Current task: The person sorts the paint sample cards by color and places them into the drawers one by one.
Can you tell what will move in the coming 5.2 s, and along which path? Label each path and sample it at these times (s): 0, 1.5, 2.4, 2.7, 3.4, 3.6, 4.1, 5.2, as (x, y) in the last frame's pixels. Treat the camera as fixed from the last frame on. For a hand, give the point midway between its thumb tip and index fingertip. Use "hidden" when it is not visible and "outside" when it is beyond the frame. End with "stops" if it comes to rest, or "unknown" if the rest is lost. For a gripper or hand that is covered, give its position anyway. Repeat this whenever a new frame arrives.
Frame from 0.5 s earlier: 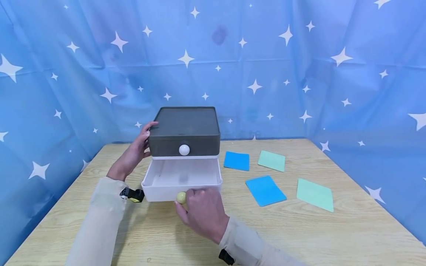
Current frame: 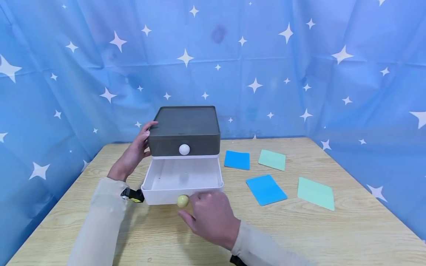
blue paint sample card: (266, 190) (266, 190) (266, 186) (263, 185) (252, 177) (246, 175) (225, 175) (200, 177)
right hand: (193, 210) (271, 194) (270, 191) (267, 189) (258, 183) (252, 182) (231, 183) (206, 182)

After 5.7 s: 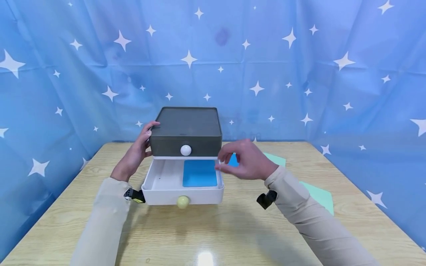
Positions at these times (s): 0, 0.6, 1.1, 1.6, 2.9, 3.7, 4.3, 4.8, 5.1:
blue paint sample card: (234, 161) (234, 161) (237, 163) (235, 163) (244, 168) (250, 172) (235, 175) (207, 178) (197, 173)
right hand: (222, 166) (243, 160) (247, 161) (248, 164) (258, 173) (265, 177) (253, 178) (230, 180) (219, 179)

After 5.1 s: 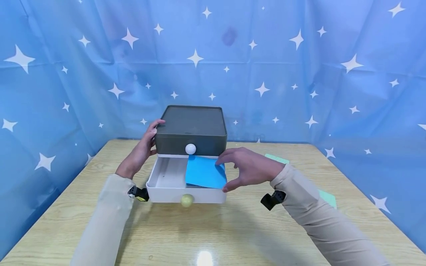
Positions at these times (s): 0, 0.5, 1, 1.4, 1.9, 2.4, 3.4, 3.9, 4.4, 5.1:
white drawer with yellow-green knob: (188, 182) (188, 182) (188, 182) (188, 182) (188, 182) (188, 182) (190, 173) (191, 167) stops
blue paint sample card: (206, 172) (191, 173) (191, 173) (191, 173) (191, 173) (191, 173) (191, 173) (191, 173) hidden hidden
right hand: (224, 179) (224, 176) (223, 177) (214, 189) (198, 208) (190, 203) (191, 185) (194, 176) (194, 170) (193, 188)

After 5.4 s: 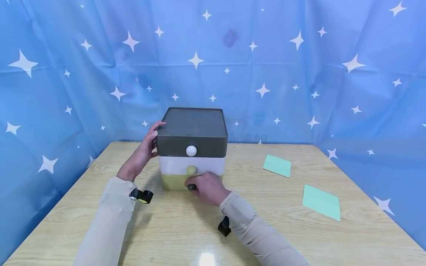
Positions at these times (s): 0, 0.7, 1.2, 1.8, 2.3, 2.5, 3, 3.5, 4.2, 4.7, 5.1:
olive green drawer with dark knob: (190, 183) (191, 188) (190, 195) (190, 200) stops
mint green paint sample card: (322, 202) (322, 202) (322, 202) (322, 202) (322, 202) (322, 202) (322, 202) (322, 202) (322, 202) (318, 202) (306, 196)
right hand: (195, 190) (195, 200) (195, 214) (198, 227) (197, 232) (191, 234) (212, 237) (271, 205) (320, 189) (317, 192) (312, 191)

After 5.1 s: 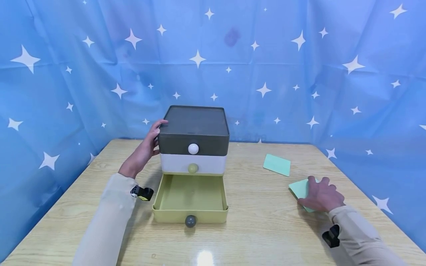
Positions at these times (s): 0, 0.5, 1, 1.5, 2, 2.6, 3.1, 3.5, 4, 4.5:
mint green paint sample card: (306, 194) (286, 189) (260, 187) (235, 194) (211, 193) (204, 193) (204, 197) (199, 199) stops
right hand: (311, 190) (291, 188) (263, 188) (239, 195) (215, 197) (207, 196) (208, 196) (213, 194) (256, 169) (275, 164)

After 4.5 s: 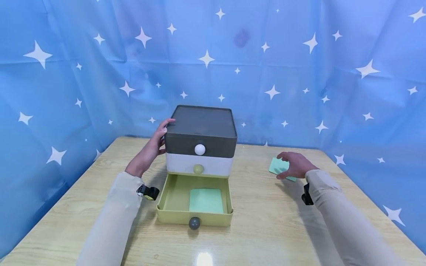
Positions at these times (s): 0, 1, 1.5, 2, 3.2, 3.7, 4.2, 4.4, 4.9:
mint green paint sample card: (282, 168) (279, 172) (270, 177) (256, 191) (230, 199) (225, 196) (219, 194) (218, 192) (212, 191)
right hand: (282, 168) (287, 172) (278, 177) (268, 190) (239, 198) (234, 197) (226, 196) (225, 195) (219, 194)

